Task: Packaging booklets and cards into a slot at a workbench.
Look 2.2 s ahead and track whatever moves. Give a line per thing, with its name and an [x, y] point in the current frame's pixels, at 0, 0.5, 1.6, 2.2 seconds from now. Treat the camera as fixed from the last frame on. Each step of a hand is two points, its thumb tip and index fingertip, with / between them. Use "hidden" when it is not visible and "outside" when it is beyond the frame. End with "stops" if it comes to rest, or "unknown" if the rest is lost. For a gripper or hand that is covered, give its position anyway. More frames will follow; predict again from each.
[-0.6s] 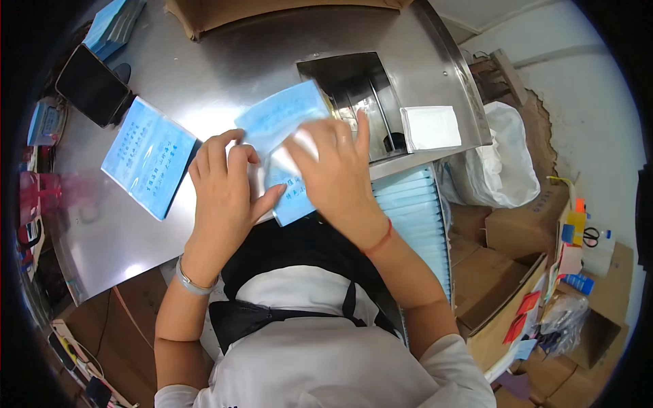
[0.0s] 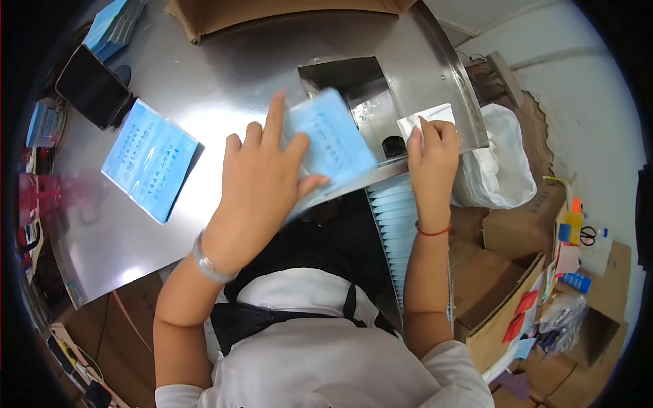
blue booklet in clear sleeve: [308, 160] [318, 130] [277, 145] [252, 140]
white card: [424, 122] [333, 137] hidden hidden
left hand: [314, 177]/[296, 141] [304, 192]/[341, 151] [236, 172]/[244, 141] [240, 181]/[233, 154]
right hand: [414, 133]/[419, 119] [322, 151]/[320, 143] [339, 137]/[344, 125] [261, 145]/[249, 132]

